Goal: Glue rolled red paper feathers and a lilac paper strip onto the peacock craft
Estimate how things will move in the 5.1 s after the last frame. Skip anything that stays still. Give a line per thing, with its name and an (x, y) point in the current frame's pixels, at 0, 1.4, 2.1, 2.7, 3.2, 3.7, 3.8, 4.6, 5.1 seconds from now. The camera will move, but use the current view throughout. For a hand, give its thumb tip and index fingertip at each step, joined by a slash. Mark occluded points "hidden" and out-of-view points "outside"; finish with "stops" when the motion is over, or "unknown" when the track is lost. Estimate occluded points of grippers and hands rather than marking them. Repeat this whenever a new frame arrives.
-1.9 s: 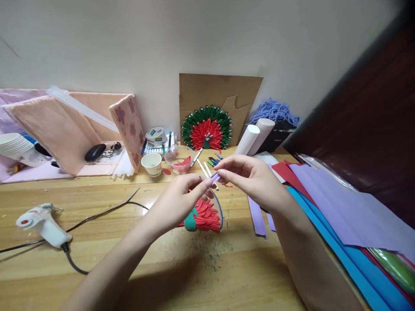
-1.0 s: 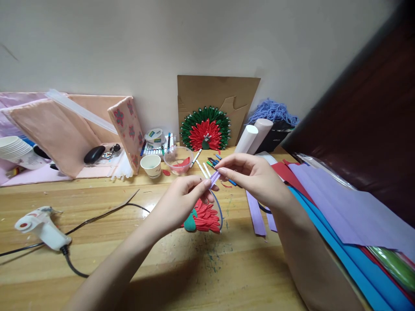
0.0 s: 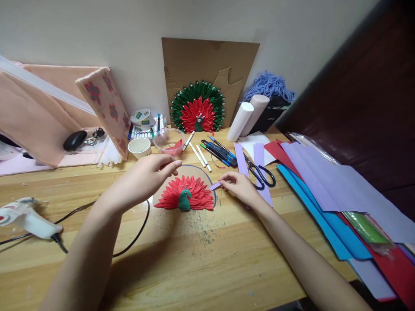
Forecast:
small folded lilac paper strip: (215, 186) (151, 202) (147, 203) (137, 209) (139, 211) (147, 182) (149, 177) (152, 165) (152, 162)
left hand: (183, 162)/(182, 171) (114, 200)/(126, 201) (134, 205)/(138, 203) (138, 207)/(144, 212) (138, 209)/(146, 217) (148, 186)/(149, 187) (151, 179)/(153, 179) (153, 164)/(156, 171) (157, 165)/(159, 173)
right hand: (219, 182)/(219, 182) (149, 194)/(147, 204) (144, 200)/(140, 201) (131, 202)/(136, 199) (134, 206)/(138, 201) (140, 185)/(147, 181) (142, 175)/(150, 172) (146, 162)/(154, 161) (148, 157)/(155, 162)

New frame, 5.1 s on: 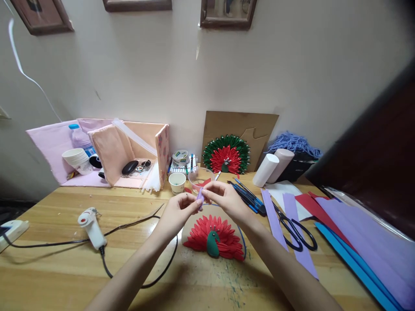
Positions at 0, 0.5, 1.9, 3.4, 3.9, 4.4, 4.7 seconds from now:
small folded lilac paper strip: (200, 196) (202, 201) (207, 199) (191, 193) stops
left hand: (204, 200)/(202, 206) (203, 199)/(205, 207) (207, 202)/(212, 204) (196, 199)/(200, 198) (197, 199)/(200, 195) (194, 192)/(192, 193) (194, 192)/(193, 192)
right hand: (201, 192)/(202, 196) (204, 198)/(200, 193) (206, 197)/(209, 199) (200, 207)/(200, 205) (203, 204)/(200, 204) (209, 199)/(203, 201) (207, 199)/(202, 198)

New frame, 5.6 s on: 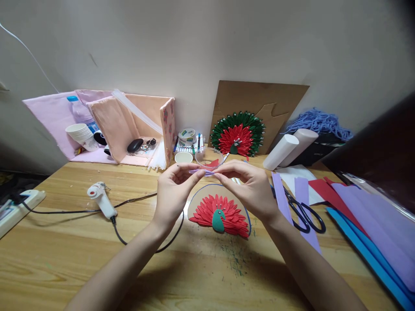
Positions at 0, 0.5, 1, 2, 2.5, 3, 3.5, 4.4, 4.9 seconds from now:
small folded lilac paper strip: (204, 172) (205, 170) (198, 174) (189, 181) (184, 208) (184, 212) (187, 215) (190, 215) (192, 214)
left hand: (206, 172)/(201, 167) (201, 167)/(202, 172) (208, 175)/(207, 169) (202, 181)/(200, 179) (191, 208)/(191, 209) (193, 212)/(192, 214) (195, 214)/(193, 212) (188, 211)/(186, 212) (189, 208)/(189, 208)
right hand: (217, 176)/(213, 173) (220, 175)/(216, 174) (217, 178)/(211, 177) (209, 185)/(205, 187) (212, 185)/(207, 187) (211, 189)/(207, 191) stops

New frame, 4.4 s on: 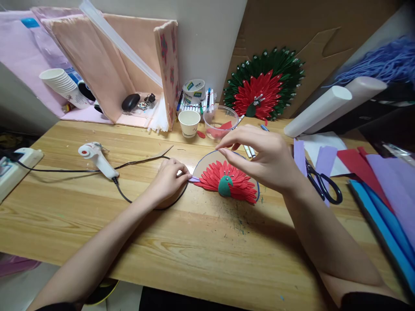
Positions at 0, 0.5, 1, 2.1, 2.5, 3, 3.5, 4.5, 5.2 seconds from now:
left hand: (191, 175)/(189, 177) (193, 172)/(192, 173) (196, 176)/(193, 175) (195, 178)/(192, 179) (194, 178)/(192, 179) (194, 180)/(192, 180) (194, 184)/(192, 184) (196, 187)/(192, 187) (195, 181)/(195, 182)
right hand: (226, 151)/(219, 153) (225, 153)/(218, 155) (209, 177)/(208, 178) (199, 183)/(199, 185) (198, 184)/(198, 186) (199, 185)/(199, 188) (200, 187)/(201, 190) (211, 179)/(210, 180) (211, 177)/(209, 178)

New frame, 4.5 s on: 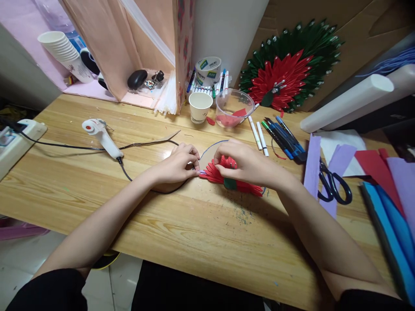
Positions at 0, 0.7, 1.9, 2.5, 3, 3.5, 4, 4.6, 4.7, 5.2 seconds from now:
small folded lilac paper strip: (202, 173) (202, 173) (198, 158) (199, 153) (196, 151) (195, 151) (195, 152) (158, 145) (126, 151) (46, 180)
left hand: (202, 174)/(198, 173) (201, 168)/(201, 169) (194, 154)/(191, 157) (195, 147)/(194, 148) (205, 157)/(205, 152) (204, 155)/(205, 151) (201, 155)/(203, 154) (158, 146)/(154, 153) (125, 151)/(125, 156) (49, 169)/(47, 168)
right hand: (219, 166)/(219, 167) (220, 164)/(218, 165) (213, 161)/(210, 161) (213, 157)/(208, 158) (212, 157)/(209, 160) (212, 156)/(208, 156) (212, 158)/(208, 157) (203, 156)/(200, 156) (183, 158)/(181, 157) (94, 148)/(103, 148)

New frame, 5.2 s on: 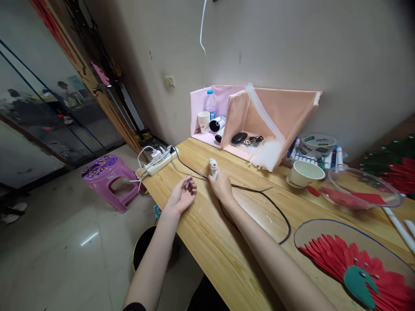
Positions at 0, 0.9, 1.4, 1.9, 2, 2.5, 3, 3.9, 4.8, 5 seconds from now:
small folded lilac paper strip: (188, 183) (194, 181) (194, 180) (195, 180) (195, 180) (196, 179) (223, 185) (295, 217) (291, 224) (291, 225)
white hot glue gun: (213, 168) (223, 182) (225, 182) (225, 181) (225, 181) (225, 175) (220, 169) (234, 172) stops
left hand: (192, 177)/(192, 177) (196, 176)/(196, 176) (197, 176)/(197, 175) (197, 176)/(198, 176) (197, 176)/(198, 175) (198, 176)/(197, 176) (228, 187)/(230, 188) (302, 225)/(305, 224) (301, 232)/(304, 234) (300, 232)/(301, 233)
right hand: (210, 173)/(212, 174) (218, 189)/(218, 195) (220, 189)/(220, 194) (220, 189)/(221, 194) (220, 188)/(220, 193) (220, 180)/(217, 184) (220, 185)/(226, 177) (378, 282)/(371, 276) (314, 247)/(315, 250) (316, 247)/(315, 250)

